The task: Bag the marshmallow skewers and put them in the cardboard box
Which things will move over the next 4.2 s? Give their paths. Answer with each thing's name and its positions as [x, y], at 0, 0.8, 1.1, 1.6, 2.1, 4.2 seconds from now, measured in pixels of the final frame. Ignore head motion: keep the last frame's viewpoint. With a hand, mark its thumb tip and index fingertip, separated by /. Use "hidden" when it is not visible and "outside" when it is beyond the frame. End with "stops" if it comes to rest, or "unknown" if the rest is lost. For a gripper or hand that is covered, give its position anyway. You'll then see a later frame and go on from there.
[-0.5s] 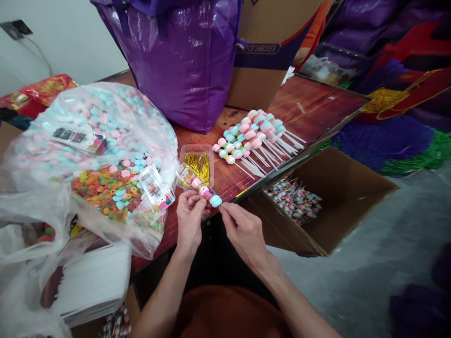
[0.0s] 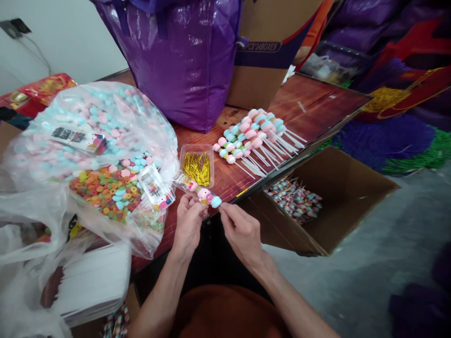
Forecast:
marshmallow skewer with blue end: [206, 195] [203, 197] [204, 196] [195, 191] [190, 186] [191, 176]
clear printed candy bag: [192, 187] [191, 190] [194, 186] [192, 188] [193, 188] [191, 174]
left hand: [208, 203]/[198, 198] [195, 187]/[198, 185] [200, 190]/[200, 188] [201, 191]/[202, 189] [206, 199]/[212, 200] [189, 192]/[188, 196]
right hand: [223, 209]/[216, 213] [218, 212]/[211, 217] [216, 215]/[210, 218] [219, 213]/[219, 225] [211, 215]/[210, 226] [195, 193]/[196, 199]

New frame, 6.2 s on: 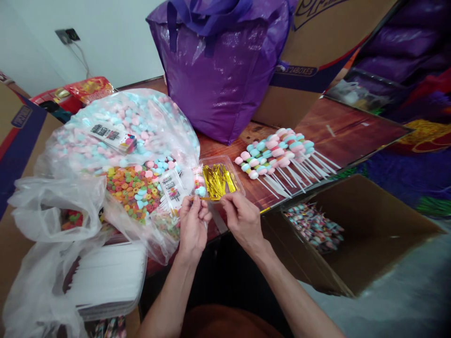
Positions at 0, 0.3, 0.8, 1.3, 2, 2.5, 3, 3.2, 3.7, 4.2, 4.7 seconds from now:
marshmallow skewer with blue end: [199, 183] [196, 183] [216, 186] [236, 198] [239, 197] [242, 197] [245, 197] [247, 197] [254, 215] [310, 207] hidden
clear printed candy bag: [199, 181] [196, 182] [216, 184] [237, 196] [240, 195] [243, 195] [246, 195] [248, 195] [254, 214] [310, 204] hidden
gold twist tie: hidden hidden [217, 205] [223, 210] [232, 216] [237, 217] [242, 216] [246, 217] [262, 234] [305, 231] hidden
left hand: [201, 194]/[197, 202] [198, 194]/[196, 202] [216, 202]/[212, 206] [230, 214]/[225, 216] [232, 207]/[227, 215] [239, 216]/[233, 218] [249, 218]/[237, 218] [252, 219]/[241, 219] [251, 219]/[258, 247] [211, 204]/[213, 202] [177, 194]/[178, 198]
right hand: [226, 198]/[221, 204] [228, 189]/[221, 184] [220, 206]/[218, 211] [229, 216]/[234, 218] [232, 213]/[235, 220] [237, 217]/[239, 226] [252, 225]/[239, 220] [253, 223]/[241, 222] [267, 229]/[263, 237] [304, 234]/[294, 237] [234, 227]/[230, 225]

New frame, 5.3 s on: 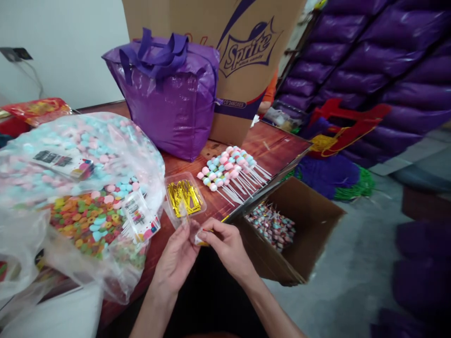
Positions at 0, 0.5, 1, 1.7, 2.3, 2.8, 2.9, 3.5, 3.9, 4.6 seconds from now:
pink marshmallow skewer: hidden hidden hidden [227, 170] [212, 219] [208, 218] [208, 219] [203, 216] [202, 218] [199, 215]
clear printed candy bag: [195, 233] [202, 222] [199, 215] [187, 202] [187, 207] [186, 209] [186, 209] [185, 204] [185, 206] [191, 205]
left hand: [191, 222]/[188, 220] [192, 212]/[194, 214] [192, 206]/[191, 210] [173, 192]/[174, 197] [175, 193]/[176, 199] [171, 199]/[173, 202] [174, 199]/[175, 203] [184, 201]/[184, 201] [189, 206]/[189, 205] [198, 211]/[198, 208]
right hand: [199, 232]/[200, 240] [216, 214]/[217, 231] [220, 208]/[222, 226] [239, 184]/[235, 185] [234, 228]/[229, 230] [229, 227]/[225, 236] [228, 228]/[225, 236] [225, 229]/[219, 234] [220, 231]/[219, 241] [213, 231]/[212, 242]

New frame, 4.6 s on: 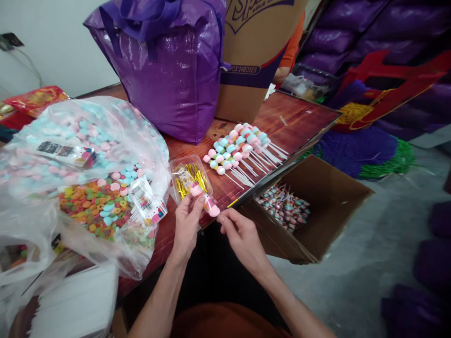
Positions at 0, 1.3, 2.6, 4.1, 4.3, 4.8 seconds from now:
pink marshmallow skewer: [205, 200] [189, 191] [164, 193] [206, 195] [208, 196] [198, 192]
clear printed candy bag: [196, 191] [191, 194] [164, 191] [207, 192] [209, 193] [198, 190]
left hand: [204, 197]/[204, 193] [205, 205]/[210, 203] [169, 208]/[171, 215] [203, 211]/[201, 216] [202, 214]/[204, 213] [200, 208]/[201, 214]
right hand: [220, 216]/[220, 227] [206, 221]/[209, 236] [199, 184]/[196, 183] [204, 213]/[205, 216] [205, 214]/[209, 219] [206, 219]/[205, 217]

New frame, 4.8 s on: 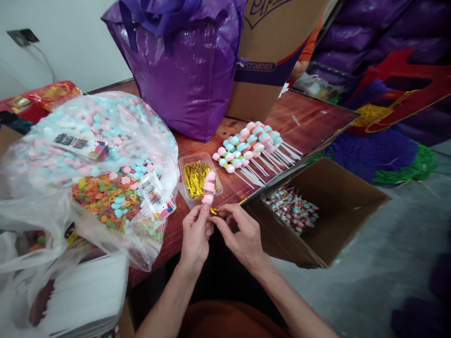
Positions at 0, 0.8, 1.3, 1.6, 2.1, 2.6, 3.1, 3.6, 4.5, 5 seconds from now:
pink marshmallow skewer: [209, 189] [215, 187] [218, 186] [229, 242] [235, 201] [299, 196] hidden hidden hidden hidden
clear printed candy bag: [209, 187] [215, 185] [219, 184] [228, 247] [234, 199] [298, 198] hidden hidden hidden hidden
gold twist tie: [214, 211] [210, 206] [220, 208] [235, 211] [245, 232] [306, 188] hidden hidden hidden hidden
pink, green and blue marshmallow skewer: hidden hidden hidden hidden hidden hidden hidden hidden [230, 157] [234, 197]
clear printed candy bag: hidden hidden hidden hidden hidden [155, 193] [209, 213] [224, 223] [200, 201] [191, 200]
left hand: [212, 204]/[211, 210] [217, 206]/[214, 211] [221, 206]/[218, 209] [215, 203]/[232, 217] [248, 221]/[246, 218] [158, 200]/[157, 203] [206, 209]/[203, 211] [232, 217]/[230, 222] [198, 191]/[197, 199] [188, 190]/[189, 195]
right hand: [216, 215]/[215, 213] [223, 218]/[209, 212] [225, 211]/[217, 215] [237, 211]/[236, 220] [245, 229]/[240, 235] [275, 206]/[270, 203] [212, 214]/[210, 213] [246, 220]/[247, 234] [243, 169]/[242, 170] [255, 217]/[249, 216]

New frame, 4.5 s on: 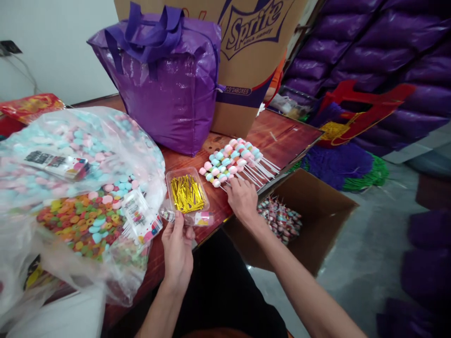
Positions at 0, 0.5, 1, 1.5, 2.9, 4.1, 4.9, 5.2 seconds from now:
pink, green and blue marshmallow skewer: [216, 172] [218, 216] [222, 230] [208, 234] [205, 233] [189, 225] [182, 210] [170, 218]
clear printed candy bag: [186, 219] [178, 217] [184, 217] [182, 223] [184, 220] [183, 217] [187, 213] [175, 218]
left hand: [183, 211]/[182, 218] [173, 209]/[175, 214] [175, 211]/[177, 210] [179, 216]/[179, 212] [187, 218]/[190, 217] [187, 215]/[190, 214] [193, 225]/[199, 225] [183, 232]/[187, 225]
right hand: [228, 184]/[227, 185] [239, 235]/[233, 235] [248, 248]/[239, 247] [231, 248]/[223, 250] [225, 248]/[218, 255] [213, 263]/[214, 275] [199, 253]/[204, 269] [185, 243]/[188, 257]

